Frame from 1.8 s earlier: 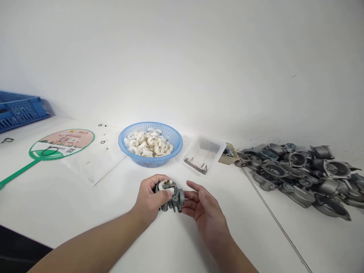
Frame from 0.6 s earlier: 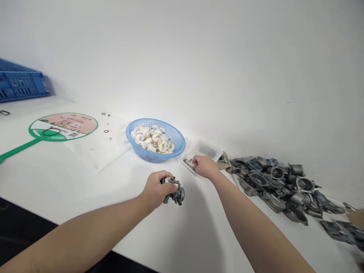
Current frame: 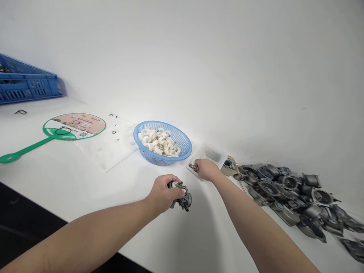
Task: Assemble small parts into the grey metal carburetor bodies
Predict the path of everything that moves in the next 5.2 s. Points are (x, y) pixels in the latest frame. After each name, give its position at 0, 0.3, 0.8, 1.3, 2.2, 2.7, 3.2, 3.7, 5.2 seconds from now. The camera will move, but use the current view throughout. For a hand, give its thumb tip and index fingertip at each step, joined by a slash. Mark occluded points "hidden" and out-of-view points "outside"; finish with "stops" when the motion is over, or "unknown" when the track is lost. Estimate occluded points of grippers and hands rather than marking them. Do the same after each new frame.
grey carburetor body with white float: (181, 196) (181, 196) (180, 196) (181, 197) (183, 201) (183, 202) (183, 201) (182, 200) (186, 204)
small metal pin: hidden hidden hidden (216, 166) (197, 205) (195, 204) (194, 202) (193, 201) (196, 212)
left hand: (183, 191)/(182, 186) (184, 192)/(182, 187) (183, 192)/(181, 188) (184, 193)/(182, 188) (187, 203)/(186, 195) (188, 206)/(187, 196) (187, 205)/(186, 195) (187, 206)/(186, 196) (193, 212)/(194, 200)
right hand: (196, 170)/(198, 168) (201, 171)/(197, 167) (203, 170)/(198, 167) (216, 169)/(213, 170) (198, 209)/(195, 207) (198, 210)/(194, 211) (197, 209)/(192, 209) (197, 211)/(192, 209) (196, 214)/(197, 198)

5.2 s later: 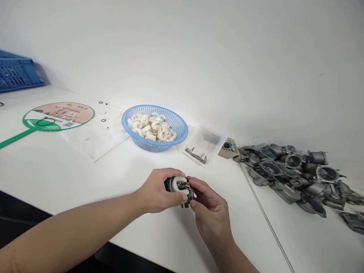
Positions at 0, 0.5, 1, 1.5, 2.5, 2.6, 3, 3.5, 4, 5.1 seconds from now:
grey carburetor body with white float: (180, 189) (180, 189) (180, 188) (181, 188) (185, 192) (184, 191) (183, 188) (184, 191) (184, 193) (186, 203)
left hand: (187, 197)/(189, 184) (187, 197)/(187, 184) (187, 196)/(188, 183) (189, 198)/(188, 182) (193, 209)/(188, 182) (193, 207)/(188, 180) (192, 204)/(186, 178) (195, 208)/(189, 182) (193, 212)/(190, 184) (195, 223)/(193, 193)
right hand: (190, 198)/(191, 182) (192, 200)/(192, 183) (192, 199)/(191, 183) (192, 200)/(192, 183) (199, 202)/(197, 202) (198, 200)/(196, 200) (196, 196)/(193, 195) (196, 197)/(193, 198) (196, 201)/(199, 189) (201, 216)/(197, 193)

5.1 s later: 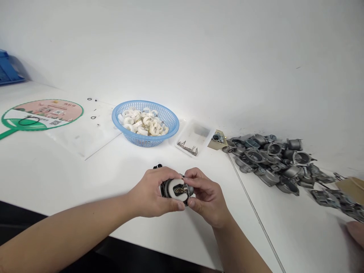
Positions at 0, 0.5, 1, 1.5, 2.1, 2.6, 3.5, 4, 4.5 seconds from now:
grey carburetor body with white float: (176, 190) (177, 190) (176, 188) (174, 184) (174, 182) stops
left hand: (184, 208)/(183, 181) (184, 207)/(183, 183) (183, 198)/(179, 181) (183, 191)/(180, 178) (183, 192)/(180, 175) (183, 194)/(179, 171) stops
right hand: (190, 201)/(186, 180) (188, 200)/(186, 182) (187, 195)/(183, 180) (185, 191)/(180, 177) (183, 187)/(183, 179) (181, 183)/(183, 189) (185, 181)/(184, 188) (182, 185)/(183, 185) (185, 185)/(183, 185)

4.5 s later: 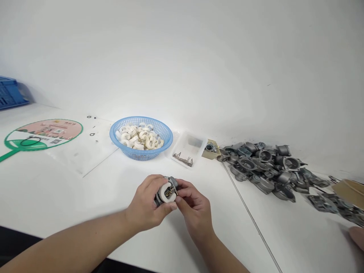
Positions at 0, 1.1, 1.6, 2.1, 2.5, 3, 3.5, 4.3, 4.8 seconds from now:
grey carburetor body with white float: (167, 192) (166, 194) (168, 194) (168, 195) (169, 197) (169, 195) (168, 195) (167, 191) (160, 183)
left hand: (175, 203)/(171, 181) (177, 207)/(170, 183) (175, 208)/(172, 184) (177, 211)/(172, 185) (177, 214)/(171, 186) (177, 209)/(172, 184) (177, 210)/(171, 184) (175, 204)/(169, 182) (166, 191)/(161, 176)
right hand: (177, 195)/(176, 195) (177, 195)/(177, 199) (177, 197)/(180, 203) (181, 197)/(183, 207) (181, 196)/(180, 204) (178, 194)/(180, 202) (178, 193)/(180, 202) (185, 187)/(183, 193) unknown

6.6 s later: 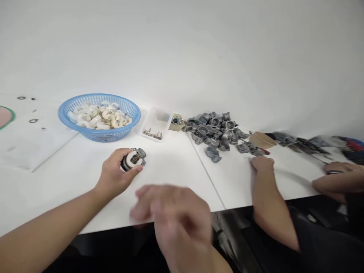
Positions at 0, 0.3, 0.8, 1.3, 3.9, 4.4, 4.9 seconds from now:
grey carburetor body with white float: (133, 160) (135, 161) (138, 163) (152, 172) (236, 166) (238, 166) (240, 166)
left hand: (141, 164)/(135, 152) (141, 165)/(134, 153) (139, 167)/(139, 155) (146, 181)/(143, 158) (145, 175)/(142, 161) stops

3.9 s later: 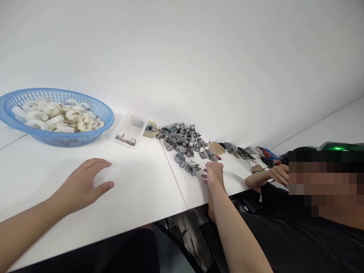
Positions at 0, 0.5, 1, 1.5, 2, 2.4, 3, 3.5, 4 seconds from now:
grey carburetor body with white float: (192, 168) (195, 168) (197, 168) (191, 168) (193, 168) (217, 159) stops
left hand: (111, 180)/(109, 166) (112, 180)/(110, 167) (112, 179)/(110, 167) (112, 179)/(109, 167) (112, 178)/(109, 166) (110, 176)/(107, 165) (102, 165)/(104, 161) (103, 166)/(105, 163) (103, 167)/(104, 164)

